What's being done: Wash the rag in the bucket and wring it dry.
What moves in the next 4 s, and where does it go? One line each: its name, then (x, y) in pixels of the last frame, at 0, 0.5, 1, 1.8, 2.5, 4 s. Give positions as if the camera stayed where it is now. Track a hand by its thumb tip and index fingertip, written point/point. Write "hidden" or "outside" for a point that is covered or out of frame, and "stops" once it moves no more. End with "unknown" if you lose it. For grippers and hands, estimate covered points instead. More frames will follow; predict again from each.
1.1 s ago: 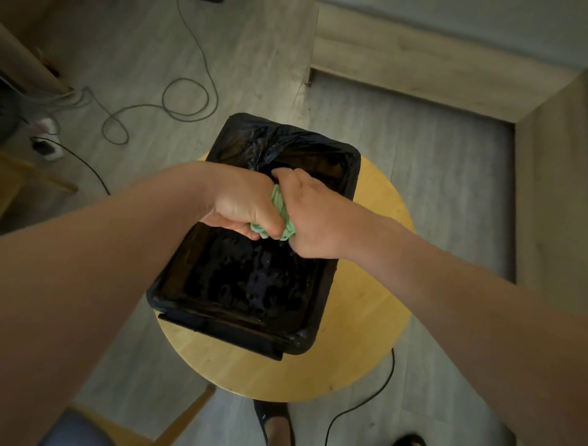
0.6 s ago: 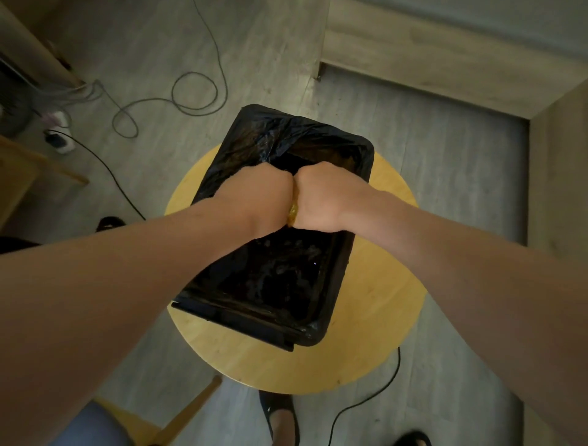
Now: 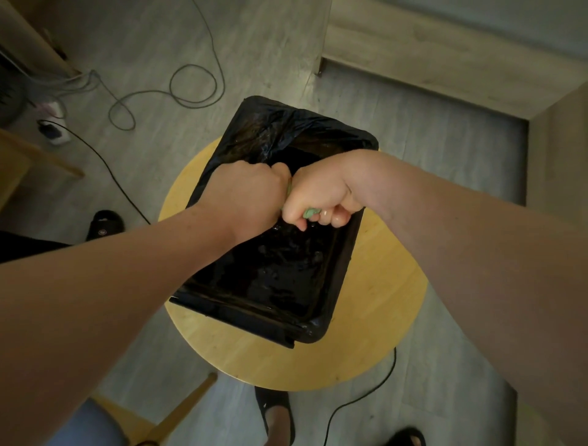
light green rag: (301, 204) (305, 164) (489, 212) (494, 278) (472, 279) (482, 241)
left hand: (281, 194)/(270, 177) (295, 194)/(281, 139) (434, 131)/(441, 155) (510, 252)/(491, 256) (426, 226)/(420, 197) (458, 205)/(463, 209)
right hand: (304, 225)/(304, 207) (315, 152)/(306, 143) (557, 192)/(523, 184) (577, 225)/(532, 237) (566, 255)/(580, 242) (524, 238)/(516, 238)

